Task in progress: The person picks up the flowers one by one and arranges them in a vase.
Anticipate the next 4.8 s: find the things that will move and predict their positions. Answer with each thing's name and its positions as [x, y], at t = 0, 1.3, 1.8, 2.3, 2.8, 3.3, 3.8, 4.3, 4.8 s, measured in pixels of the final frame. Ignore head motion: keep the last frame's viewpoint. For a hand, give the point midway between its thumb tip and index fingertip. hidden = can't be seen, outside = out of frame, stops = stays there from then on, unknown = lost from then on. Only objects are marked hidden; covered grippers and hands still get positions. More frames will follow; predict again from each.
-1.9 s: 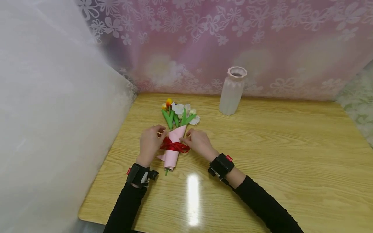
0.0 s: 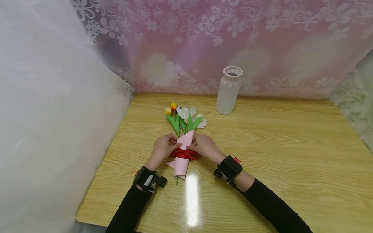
bunch of artificial flowers: [185, 122] [220, 132] [228, 133] stops
pink wrapping paper: [183, 155] [219, 169] [229, 171] stops
red ribbon: [184, 154] [218, 168] [227, 169] [226, 168] [226, 168] [226, 169] [225, 167] [224, 165] [218, 162]
left hand: [182, 143] [215, 155] [223, 156] [215, 142] [222, 160] [221, 161] [219, 160] [209, 156] [201, 156]
right hand: [193, 148] [226, 160] [234, 161] [240, 151] [235, 170] [242, 177] [247, 172] [257, 169] [271, 163]

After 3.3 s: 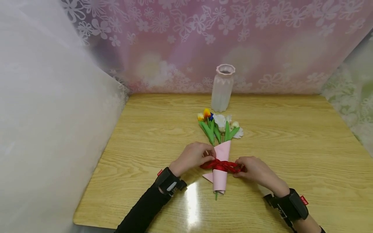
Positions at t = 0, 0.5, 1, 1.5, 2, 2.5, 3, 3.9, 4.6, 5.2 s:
red ribbon: [221, 166] [221, 164] [219, 162] [213, 160] [212, 158] [212, 161] [213, 162] [219, 163] [218, 159] [219, 159]
left hand: [217, 158] [214, 157] [204, 153] [197, 154] [191, 150] [179, 138] [210, 161] [217, 161] [214, 154] [207, 151]
right hand: [237, 174] [242, 168] [251, 165] [265, 159] [283, 152] [285, 144] [225, 158] [224, 162] [228, 158] [238, 158]

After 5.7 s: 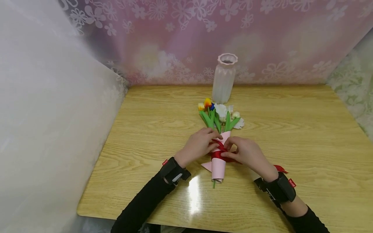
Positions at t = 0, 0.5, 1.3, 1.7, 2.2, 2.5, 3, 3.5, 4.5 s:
left hand: [222, 142] [218, 142] [186, 133] [203, 147] [182, 139] [211, 141] [222, 152] [225, 147] [221, 146]
right hand: [227, 151] [238, 151] [260, 143] [245, 152] [261, 149] [230, 152] [225, 153] [228, 149] [222, 144]

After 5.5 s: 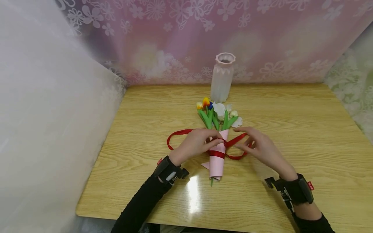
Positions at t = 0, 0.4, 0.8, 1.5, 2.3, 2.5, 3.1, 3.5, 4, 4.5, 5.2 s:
red ribbon: [217, 153] [217, 153] [219, 154] [224, 155] [225, 146] [226, 145] [227, 142] [223, 136] [223, 139] [208, 155] [209, 154]
left hand: [223, 142] [223, 144] [224, 156] [224, 154] [217, 143] [211, 142] [225, 143] [194, 132] [224, 142] [153, 124] [196, 152]
right hand: [239, 137] [249, 140] [282, 134] [280, 128] [237, 150] [249, 148] [236, 145] [254, 141] [230, 142] [258, 146] [255, 156]

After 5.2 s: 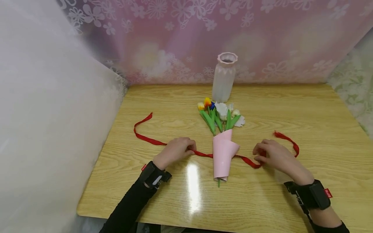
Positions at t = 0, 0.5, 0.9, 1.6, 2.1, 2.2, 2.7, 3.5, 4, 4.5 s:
pink wrapping paper: [223, 155] [223, 155] [224, 158] [213, 156] [205, 158] [205, 158] [208, 160] [233, 161] [231, 162] [227, 162]
red ribbon: [210, 155] [231, 157] stops
left hand: [197, 153] [217, 140] [235, 144] [207, 136] [190, 146] [189, 145] [203, 146] [207, 157] [215, 150] [211, 167]
right hand: [257, 157] [254, 145] [239, 144] [228, 141] [225, 149] [225, 149] [211, 148] [269, 168] [259, 145] [232, 169]

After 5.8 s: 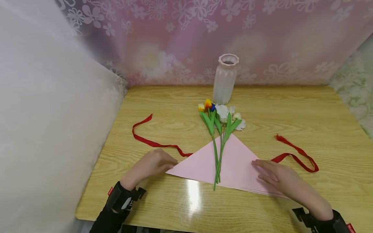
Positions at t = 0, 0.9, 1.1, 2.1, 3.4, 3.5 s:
white ribbed vase: [225, 80] [225, 80] [224, 80] [244, 82] [274, 110] [273, 112]
left hand: [177, 163] [224, 66] [228, 64] [250, 68] [282, 96] [280, 99]
right hand: [258, 169] [233, 74] [231, 72] [249, 77] [278, 105] [277, 108]

